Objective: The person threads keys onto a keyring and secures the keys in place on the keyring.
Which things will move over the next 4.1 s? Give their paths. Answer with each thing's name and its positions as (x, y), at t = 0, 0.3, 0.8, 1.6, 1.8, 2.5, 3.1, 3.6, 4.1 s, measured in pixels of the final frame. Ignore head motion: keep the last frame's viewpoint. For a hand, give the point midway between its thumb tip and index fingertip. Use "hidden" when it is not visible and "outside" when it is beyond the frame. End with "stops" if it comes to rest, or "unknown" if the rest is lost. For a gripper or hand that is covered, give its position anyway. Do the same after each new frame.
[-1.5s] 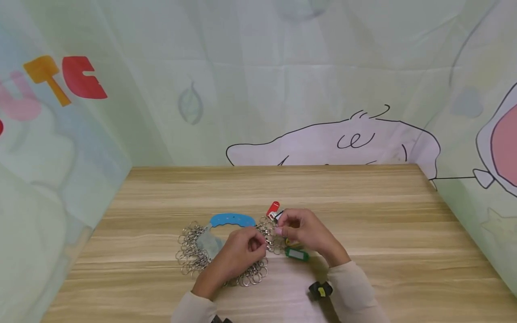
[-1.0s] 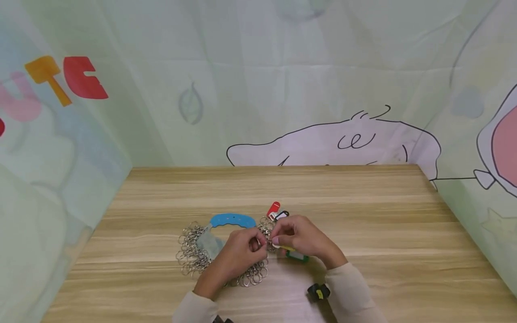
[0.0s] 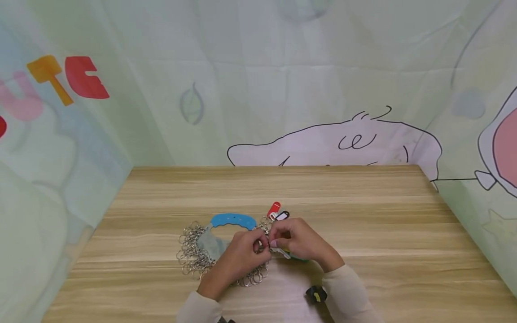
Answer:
silver key with yellow tag: (283, 252) (283, 251) (283, 249) (285, 239) (284, 240) (279, 244) stops
left hand: (257, 248) (260, 243) (262, 240) (262, 239) (262, 239) (265, 241) (263, 243) stops

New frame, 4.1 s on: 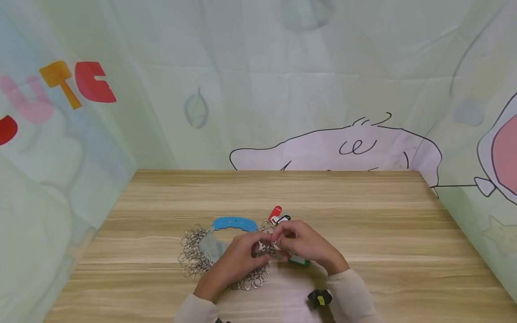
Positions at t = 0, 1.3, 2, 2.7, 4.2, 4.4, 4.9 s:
silver key with yellow tag: (279, 249) (279, 253) (279, 250) (279, 251) (279, 252) (280, 250) (291, 255)

